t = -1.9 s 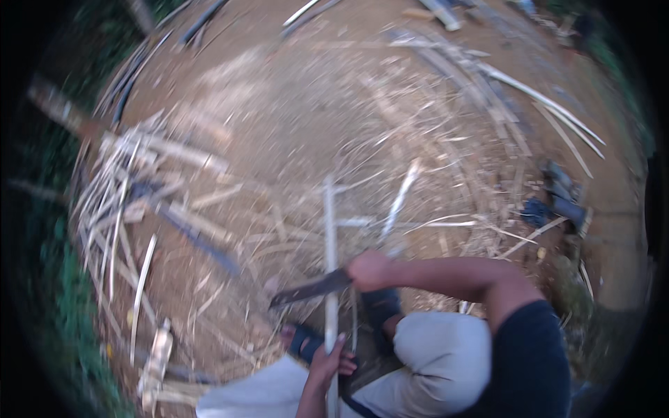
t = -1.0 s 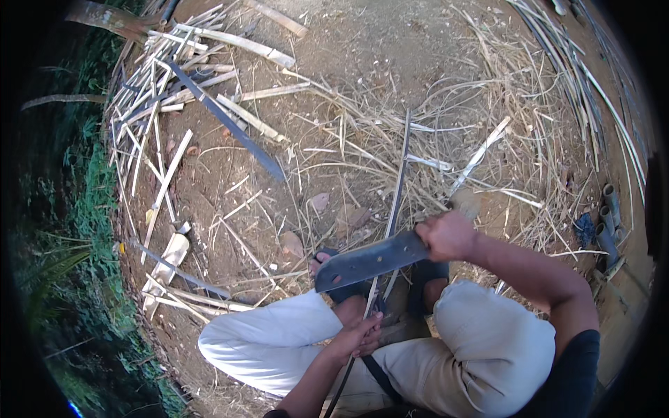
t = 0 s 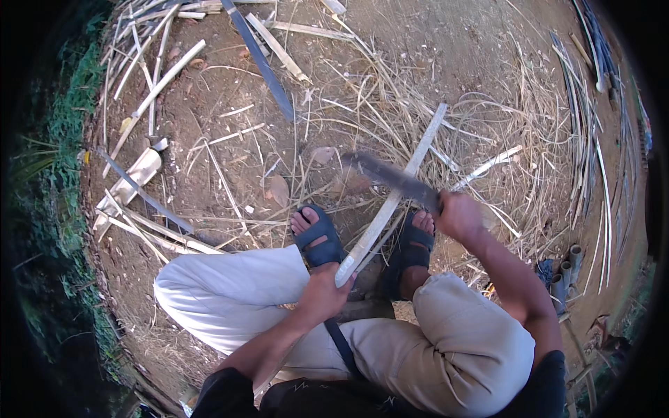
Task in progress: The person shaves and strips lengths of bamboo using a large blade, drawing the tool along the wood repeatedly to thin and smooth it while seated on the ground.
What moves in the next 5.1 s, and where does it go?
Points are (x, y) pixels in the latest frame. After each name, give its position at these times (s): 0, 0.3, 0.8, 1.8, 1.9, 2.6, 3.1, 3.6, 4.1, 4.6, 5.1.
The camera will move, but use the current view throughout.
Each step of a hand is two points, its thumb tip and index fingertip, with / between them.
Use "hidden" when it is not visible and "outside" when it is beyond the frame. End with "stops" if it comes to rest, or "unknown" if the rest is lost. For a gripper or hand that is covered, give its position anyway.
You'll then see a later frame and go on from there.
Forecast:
large machete with holes in the blade: (410, 186) (444, 163) (450, 168) (390, 213) (391, 213) (378, 263) (435, 176) (458, 154) (428, 161) (396, 210) (456, 155)
long bamboo strip, pale on one side and dark on the other: (383, 216) (394, 226) (391, 240) (385, 237) (386, 237) (390, 236) (379, 241) (377, 245) (360, 252) (367, 259) (370, 257)
left hand: (354, 274)/(342, 274) (358, 292)/(346, 288) (343, 314)/(330, 305) (391, 244)/(384, 246) (383, 251)/(385, 261) (377, 273)/(372, 290) (359, 288)/(349, 306) (337, 308)/(326, 327) (323, 318)/(315, 336) (334, 321)/(325, 338) (332, 323)/(322, 342)
right hand: (434, 216)/(442, 207) (458, 191)/(465, 188) (464, 192)/(469, 189) (421, 235)/(427, 218) (423, 236)/(430, 220) (424, 252)/(432, 239) (454, 203)/(462, 195) (466, 176)/(471, 178) (446, 188)/(453, 187) (432, 215)/(439, 208) (461, 186)/(466, 185)

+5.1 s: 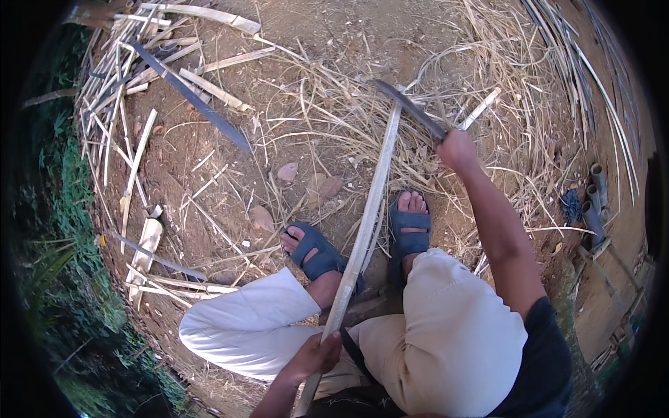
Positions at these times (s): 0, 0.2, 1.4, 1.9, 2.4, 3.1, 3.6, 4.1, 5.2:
large machete with holes in the blade: (422, 118) (405, 134) (343, 226) (369, 158) (357, 183) (362, 131) (373, 138) (385, 114) (388, 138)
long bamboo strip, pale on one side and dark on the other: (358, 258) (355, 250) (326, 260) (338, 247) (337, 247) (337, 247) (335, 252) (330, 263) (151, 58)
left hand: (337, 332)/(333, 352) (335, 330)/(332, 352) (296, 340)/(315, 367) (317, 315)/(333, 343) (318, 313)/(334, 343) (314, 320)/(329, 350) (305, 336)/(320, 364) (299, 363)/(314, 389) (189, 139)/(191, 120)
right hand: (439, 149)/(446, 146) (431, 147)/(437, 146) (382, 234)/(386, 219) (399, 185)/(406, 175) (395, 203)/(401, 192) (390, 158)/(398, 152) (399, 141)/(407, 135) (403, 132)/(411, 129) (330, 158)/(342, 154)

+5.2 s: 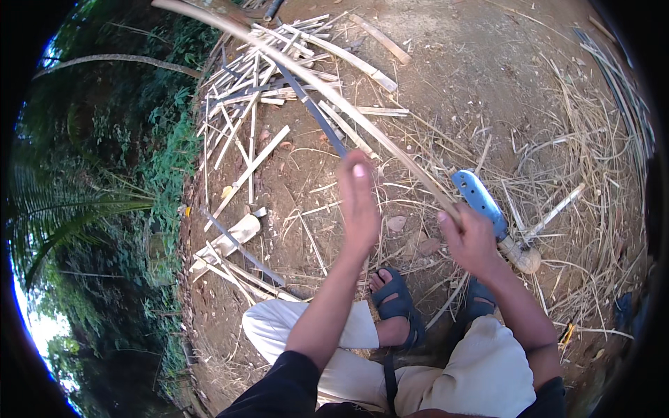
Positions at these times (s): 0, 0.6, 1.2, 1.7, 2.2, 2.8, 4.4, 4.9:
large machete with holes in the blade: (489, 214) (489, 214) (489, 216) (512, 218) (449, 269) (449, 263) (473, 222) (477, 234)
long bamboo strip, pale on one side and dark on the other: (326, 91) (384, 258) (437, 254) (436, 260) (442, 253) (437, 256) (424, 278) (415, 301)
left hand: (354, 169)/(353, 154) (271, 320)/(260, 312) (403, 294)/(395, 319) (408, 294)/(401, 320) (408, 292)/(400, 318) (405, 294)/(399, 321) (377, 332)/(367, 338) (348, 361)/(341, 365)
right hand: (445, 219)/(453, 219) (499, 191)/(503, 183) (499, 249)/(507, 228) (527, 243)/(535, 223) (482, 289)/(467, 267) (488, 271)/(470, 249) (508, 249)/(492, 222) (511, 253)/(497, 227)

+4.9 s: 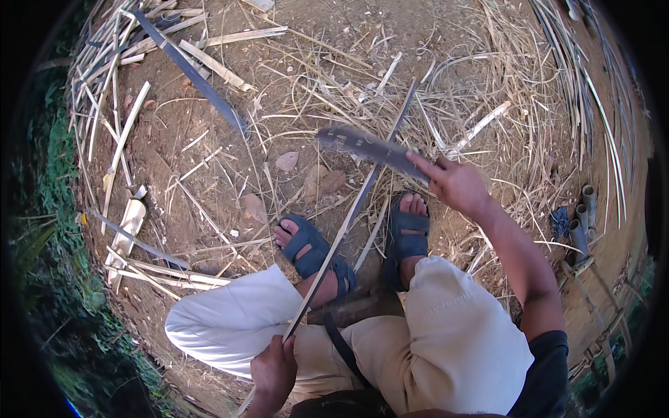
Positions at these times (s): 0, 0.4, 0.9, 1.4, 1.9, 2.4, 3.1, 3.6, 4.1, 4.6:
large machete with holes in the blade: (392, 157) (410, 133) (346, 282) (368, 206) (407, 107) (399, 150) (442, 171) (442, 171) (442, 171) (436, 165)
long bamboo strip, pale on one side and dark on the other: (334, 249) (329, 253) (344, 242) (342, 248) (338, 251) (306, 226) (215, 38) (279, 193) (306, 220) (341, 216)
left hand: (288, 340)/(283, 346) (278, 353)/(274, 361) (305, 349)/(315, 376) (302, 349)/(313, 374) (300, 345)/(310, 371) (277, 342)/(292, 365) (306, 133)/(345, 138) (163, 256)/(133, 201) (262, 298)/(269, 323) (326, 247)/(337, 268)
right hand: (438, 174)/(417, 147) (440, 168)/(429, 138) (398, 255)/(360, 267) (417, 206)/(393, 186) (425, 140)/(415, 110) (425, 193)/(424, 160) (372, 196)/(367, 206) (428, 189)/(436, 186) (452, 132)/(466, 112) (447, 199)/(457, 169)

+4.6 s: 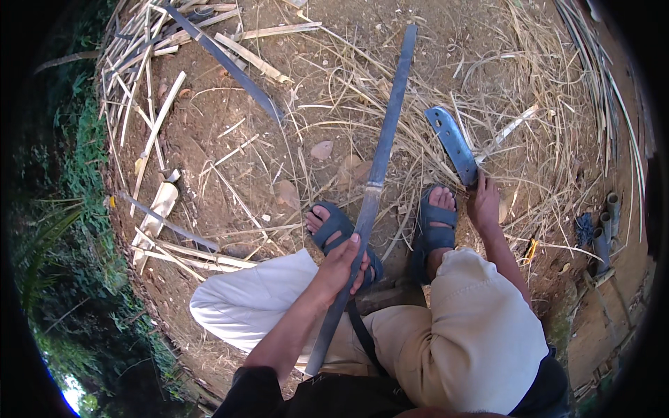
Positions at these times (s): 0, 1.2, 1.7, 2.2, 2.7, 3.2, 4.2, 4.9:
large machete with holes in the blade: (462, 160) (395, 156) (432, 98) (405, 185) (407, 186) (369, 234) (381, 232) (373, 268)
long bamboo strip, pale on one side and dark on the other: (370, 204) (356, 222) (332, 232) (353, 267) (357, 260) (366, 245) (369, 238) (374, 250)
left hand: (354, 233)/(364, 255) (336, 261)/(345, 289) (308, 275)/(312, 303) (306, 335)/(307, 359) (318, 332)/(315, 345) (347, 288)/(340, 290) (347, 293)/(339, 296) (353, 300)/(348, 294)
right hand: (472, 195)/(483, 166) (443, 183)/(419, 160) (451, 134)/(443, 104) (444, 206)/(429, 177) (441, 208)/(425, 181) (419, 240)/(384, 228) (448, 232)/(412, 214) (436, 253)/(394, 243)

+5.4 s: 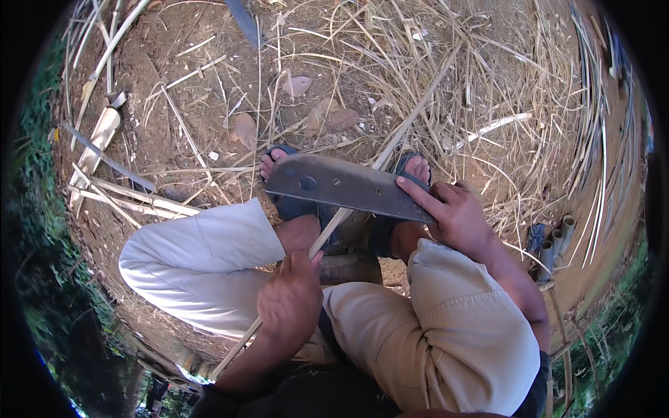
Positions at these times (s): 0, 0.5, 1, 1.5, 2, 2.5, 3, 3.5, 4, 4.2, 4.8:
large machete with holes in the blade: (371, 191) (466, 97) (374, 187) (443, 112) (461, 107) (350, 186) (398, 112) (343, 230) (377, 201) (350, 217) (336, 223)
long bamboo strip, pale on one side and dark on the other: (343, 213) (336, 226) (333, 218) (331, 232) (316, 232) (308, 184) (322, 185) (334, 196) (334, 198) (339, 198) (342, 197)
left hand: (317, 260)/(303, 267) (306, 278)/(293, 285) (298, 278)/(287, 285) (298, 288)/(287, 295) (266, 311)/(259, 315) (290, 257)/(276, 251) (301, 247)/(281, 238) (316, 252)/(320, 257) (319, 241)/(324, 251) (327, 242)/(333, 253) (334, 242)/(339, 250)
right hand: (428, 220)/(399, 185) (489, 135)/(481, 103) (430, 207)/(406, 174) (470, 147)/(459, 118) (470, 141)/(471, 115) (405, 194)/(379, 169) (429, 156)/(423, 118) (400, 219)/(363, 206) (430, 198)/(405, 177) (412, 212)/(383, 190) (405, 221)/(366, 196)

